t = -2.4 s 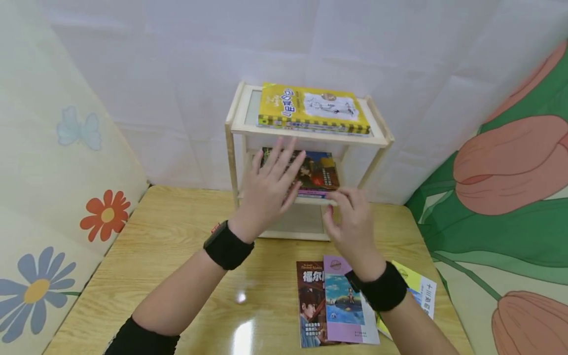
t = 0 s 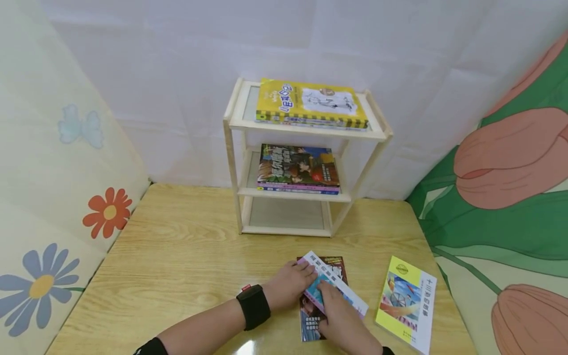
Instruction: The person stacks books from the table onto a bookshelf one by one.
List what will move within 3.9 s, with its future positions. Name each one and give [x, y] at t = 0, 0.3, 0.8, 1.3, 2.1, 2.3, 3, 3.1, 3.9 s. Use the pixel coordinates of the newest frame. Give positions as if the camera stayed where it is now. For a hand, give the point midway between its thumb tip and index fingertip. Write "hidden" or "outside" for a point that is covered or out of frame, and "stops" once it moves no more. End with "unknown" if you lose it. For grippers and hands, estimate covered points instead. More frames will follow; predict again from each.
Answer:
purple and white book with blue sea picture: [332, 286] [325, 278] [325, 276] [321, 278] [323, 223] [319, 204] [303, 178] [302, 181] [300, 175]
left hand: [305, 284] [301, 277] [303, 279] [303, 275] [299, 221] [295, 202] [279, 179] [279, 181] [282, 187]
right hand: [313, 305] [324, 295] [328, 294] [334, 288] [343, 228] [340, 209] [315, 178] [314, 180] [305, 187]

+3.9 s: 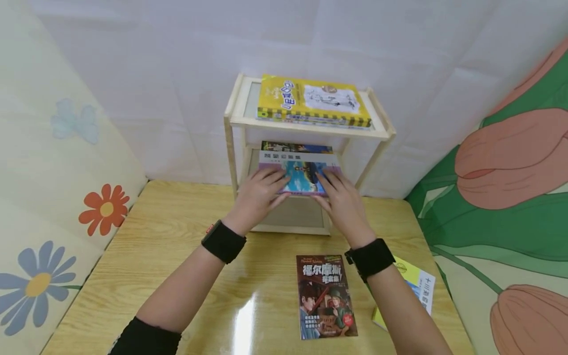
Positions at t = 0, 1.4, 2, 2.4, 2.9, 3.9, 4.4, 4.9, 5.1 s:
purple and white book with blue sea picture: [301, 174] [300, 162] stops
dark brown illustrated detective book: [326, 296] [326, 296] [325, 295] [323, 294] [325, 285] [321, 281] [318, 280] [325, 241] [337, 211]
left hand: [283, 186] [288, 193] [297, 278] [296, 286] [294, 285] [293, 281] [291, 280] [296, 239] [306, 208]
right hand: [306, 185] [312, 204] [299, 299] [296, 302] [301, 294] [318, 295] [328, 290] [339, 241] [359, 208]

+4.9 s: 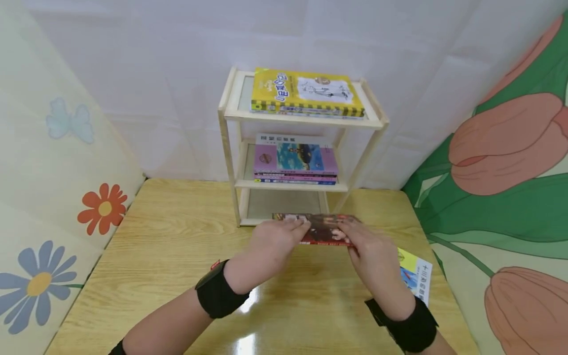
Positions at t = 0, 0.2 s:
dark brown illustrated detective book: [319, 229] [327, 194]
left hand: [293, 231] [302, 199]
right hand: [336, 232] [353, 198]

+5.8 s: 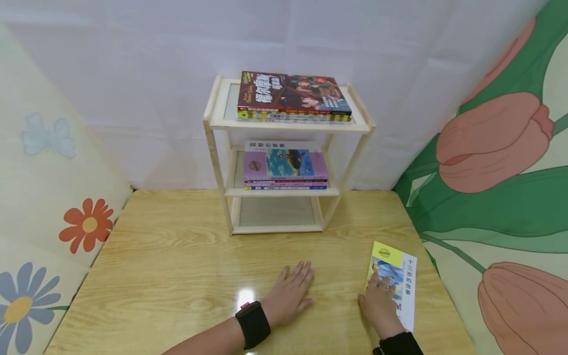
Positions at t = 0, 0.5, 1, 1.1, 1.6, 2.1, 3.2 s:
yellow and white storybook: [391, 286] [365, 280] [327, 282] [323, 284] [309, 287] [297, 280] [307, 211]
right hand: [363, 286] [351, 290] [325, 297] [322, 298] [318, 299] [321, 281] [350, 204]

